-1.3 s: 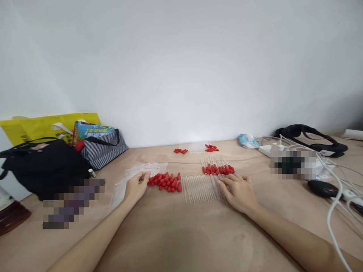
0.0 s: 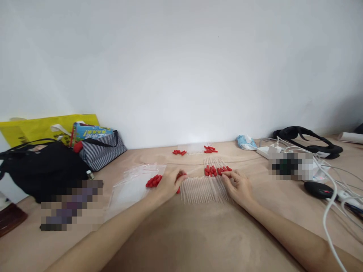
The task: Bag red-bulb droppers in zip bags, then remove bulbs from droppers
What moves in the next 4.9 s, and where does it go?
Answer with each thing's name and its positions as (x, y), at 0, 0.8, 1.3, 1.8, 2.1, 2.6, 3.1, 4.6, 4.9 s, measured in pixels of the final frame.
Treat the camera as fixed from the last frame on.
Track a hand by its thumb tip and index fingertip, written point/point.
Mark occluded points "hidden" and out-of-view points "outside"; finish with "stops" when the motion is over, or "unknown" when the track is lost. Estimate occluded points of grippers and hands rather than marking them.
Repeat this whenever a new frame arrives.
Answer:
red rubber dropper bulb: (184, 176) (186, 199) (187, 206) (169, 168) hidden hidden hidden hidden hidden
clear glass dropper tube: (195, 172) (195, 199) (197, 205) (222, 180) (217, 181) hidden hidden hidden hidden
red rubber dropper bulb: hidden hidden hidden hidden hidden hidden (203, 162) (191, 208) (190, 207)
left hand: (185, 175)/(185, 176) (189, 203)/(190, 198) (185, 206)/(185, 209) (167, 172)/(170, 168) (179, 173)/(174, 175) (208, 167)/(204, 169) (204, 165)/(204, 168) (190, 208)/(188, 213) (189, 208)/(187, 215)
right hand: (224, 176)/(221, 176) (200, 199)/(197, 200) (206, 202)/(204, 205) (226, 183)/(220, 180) (224, 184)/(219, 182) (224, 179)/(221, 182) (227, 174)/(225, 178) (205, 206)/(203, 208) (206, 206)/(203, 209)

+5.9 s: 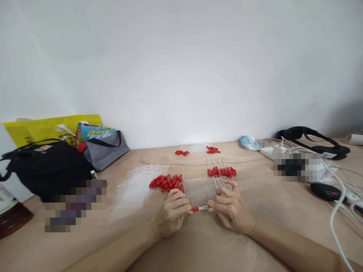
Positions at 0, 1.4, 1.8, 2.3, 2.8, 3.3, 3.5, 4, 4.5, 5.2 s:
red rubber dropper bulb: (195, 209) (182, 167) hidden hidden hidden hidden hidden hidden hidden hidden
clear glass dropper tube: (204, 208) (222, 184) hidden hidden hidden hidden hidden hidden hidden hidden
red rubber dropper bulb: hidden (210, 173) (210, 173) (200, 161) (191, 195) (192, 206) (182, 199) (170, 163) hidden hidden
clear glass dropper tube: hidden hidden hidden (208, 163) (198, 195) (200, 204) (210, 194) (224, 174) (221, 183) hidden
left hand: (192, 209)/(192, 215) (186, 170)/(184, 172) (209, 170)/(205, 172) (200, 166)/(200, 166) (189, 197)/(190, 198) (192, 205)/(191, 209) (184, 202)/(185, 207) (168, 165)/(169, 163) (180, 177)/(179, 180) (186, 197)/(181, 202)
right hand: (212, 207)/(208, 208) (226, 184)/(224, 185) (225, 181)/(225, 183) (230, 179)/(227, 175) (201, 197)/(197, 192) (205, 204)/(203, 205) (216, 195)/(212, 197) (231, 180)/(225, 177) (224, 184)/(223, 186) (215, 166)/(221, 170)

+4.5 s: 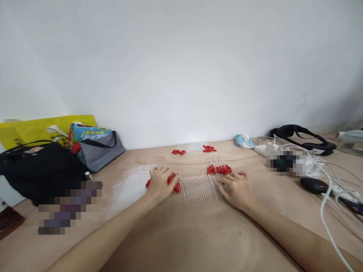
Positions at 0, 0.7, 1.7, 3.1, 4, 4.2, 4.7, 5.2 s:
red rubber dropper bulb: hidden (213, 166) (201, 200) (232, 180) stops
clear glass dropper tube: hidden hidden (193, 201) (187, 187) hidden hidden hidden hidden
red rubber dropper bulb: hidden hidden hidden hidden (205, 180) (198, 194) (197, 200) (202, 202)
clear glass dropper tube: hidden hidden hidden hidden (193, 176) (189, 193) (192, 200) (192, 203)
left hand: (176, 176)/(175, 179) (182, 196)/(178, 201) (191, 200)/(191, 202) (191, 196)/(193, 188) (180, 192)/(181, 177) (187, 196)/(190, 190) (190, 200)/(190, 202) (184, 201)/(184, 204)
right hand: (219, 182)/(218, 184) (211, 165)/(216, 168) (200, 203)/(197, 200) (231, 173)/(231, 176) (211, 182)/(207, 182) (204, 195)/(199, 194) (199, 202)/(197, 201) (209, 201)/(207, 204)

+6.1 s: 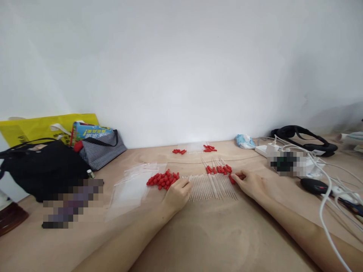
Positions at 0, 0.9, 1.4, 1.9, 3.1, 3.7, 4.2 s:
red rubber dropper bulb: hidden hidden (228, 168) (229, 169) (211, 170) (198, 196) (217, 180)
clear glass dropper tube: hidden hidden hidden hidden (202, 165) (193, 197) (180, 186)
left hand: (190, 186)/(191, 192) (190, 201)/(190, 182) (188, 203)/(187, 191) (187, 201)/(190, 195) (181, 187)/(183, 174) (194, 197)/(193, 198) (176, 189)/(181, 186)
right hand: (233, 174)/(234, 180) (230, 170)/(232, 171) (228, 171)/(231, 172) (228, 171)/(230, 174) (214, 172)/(216, 176) (199, 198)/(198, 195) (218, 181)/(214, 180)

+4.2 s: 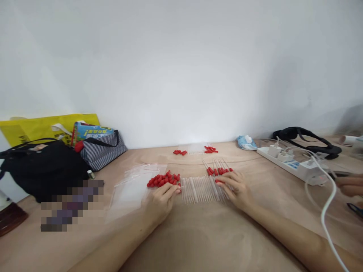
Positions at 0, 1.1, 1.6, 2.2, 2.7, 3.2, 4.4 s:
red rubber dropper bulb: (220, 183) (243, 173) (240, 170) (232, 165) stops
clear glass dropper tube: (181, 187) (192, 187) hidden hidden hidden hidden hidden
red rubber dropper bulb: hidden hidden (230, 172) (209, 187) (200, 200) (218, 187) hidden
clear glass dropper tube: hidden hidden hidden (196, 185) (194, 200) (182, 189) (198, 185)
left hand: (177, 191)/(182, 188) (196, 200)/(196, 188) (187, 194)/(188, 191) (186, 190)/(189, 179) (194, 199)/(191, 201) (181, 191)/(183, 193) (206, 202)/(205, 195)
right hand: (219, 183)/(216, 182) (238, 171)/(239, 177) (228, 168)/(232, 171) (207, 187)/(205, 186) (201, 201)/(200, 199) (215, 188)/(213, 188) (234, 166)/(230, 164)

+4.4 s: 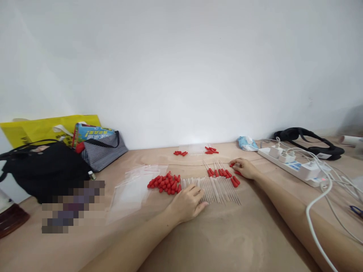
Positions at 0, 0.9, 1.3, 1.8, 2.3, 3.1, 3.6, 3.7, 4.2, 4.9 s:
red rubber dropper bulb: (232, 164) (243, 178) (240, 179) hidden hidden (239, 179) hidden hidden hidden hidden
red rubber dropper bulb: (229, 173) (229, 173) (229, 173) (228, 174) (217, 172) (203, 208) (233, 169) (238, 166) (236, 175) hidden
clear glass dropper tube: hidden hidden hidden hidden hidden (193, 208) (181, 182) (187, 182) (205, 187) hidden
left hand: (207, 203)/(205, 196) (185, 202)/(189, 199) (185, 201)/(188, 199) (185, 201)/(188, 199) (181, 194)/(181, 179) (187, 207)/(188, 211) (176, 192)/(184, 182) (183, 190)/(191, 180) (208, 197)/(208, 203) (204, 216)/(206, 195)
right hand: (234, 167)/(230, 165) (233, 169)/(241, 175) (234, 170)/(240, 176) (226, 172)/(230, 176) (217, 174)/(217, 176) (208, 208)/(205, 209) (236, 174)/(231, 170) (241, 170)/(238, 167) (236, 173)/(238, 176) (230, 167)/(231, 172)

